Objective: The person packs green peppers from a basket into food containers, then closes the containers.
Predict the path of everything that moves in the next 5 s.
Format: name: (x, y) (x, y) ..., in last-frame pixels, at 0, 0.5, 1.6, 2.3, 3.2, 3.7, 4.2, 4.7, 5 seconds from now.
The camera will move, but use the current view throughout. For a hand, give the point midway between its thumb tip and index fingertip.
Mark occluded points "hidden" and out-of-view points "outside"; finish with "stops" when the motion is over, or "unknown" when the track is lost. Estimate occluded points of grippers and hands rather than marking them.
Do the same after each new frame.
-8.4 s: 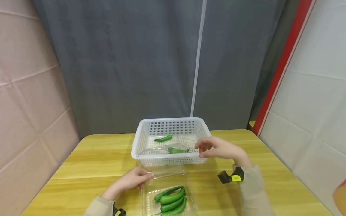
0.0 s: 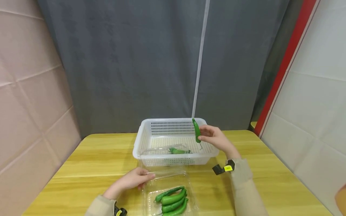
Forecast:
green pepper: (197, 130) (191, 135) (162, 171) (160, 188) (162, 192) (162, 191) (162, 191) (161, 188) (161, 188)
right hand: (197, 135) (192, 140) (166, 176) (167, 191) (168, 193) (168, 193) (169, 192) (179, 180) (190, 164)

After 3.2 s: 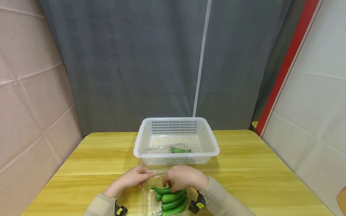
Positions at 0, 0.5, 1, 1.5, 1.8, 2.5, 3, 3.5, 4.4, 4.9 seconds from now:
right hand: (169, 192) (169, 192) (169, 191) (179, 179) (190, 163) (192, 159) (192, 158) (192, 159) (192, 154) (188, 144)

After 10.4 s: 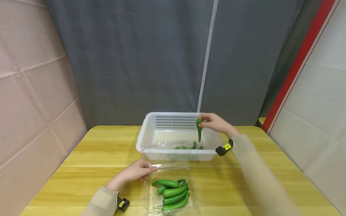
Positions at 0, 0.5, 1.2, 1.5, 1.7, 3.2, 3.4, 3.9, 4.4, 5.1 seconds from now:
green pepper: (200, 129) (202, 131) (202, 134) (199, 137) (197, 140) (174, 185) (173, 189) (175, 197) (175, 199) (173, 204)
right hand: (199, 125) (203, 126) (204, 129) (201, 133) (199, 135) (170, 184) (170, 190) (171, 198) (172, 201) (182, 176)

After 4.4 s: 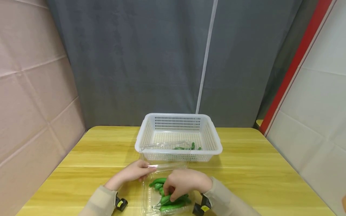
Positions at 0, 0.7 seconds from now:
right hand: (170, 202) (180, 177)

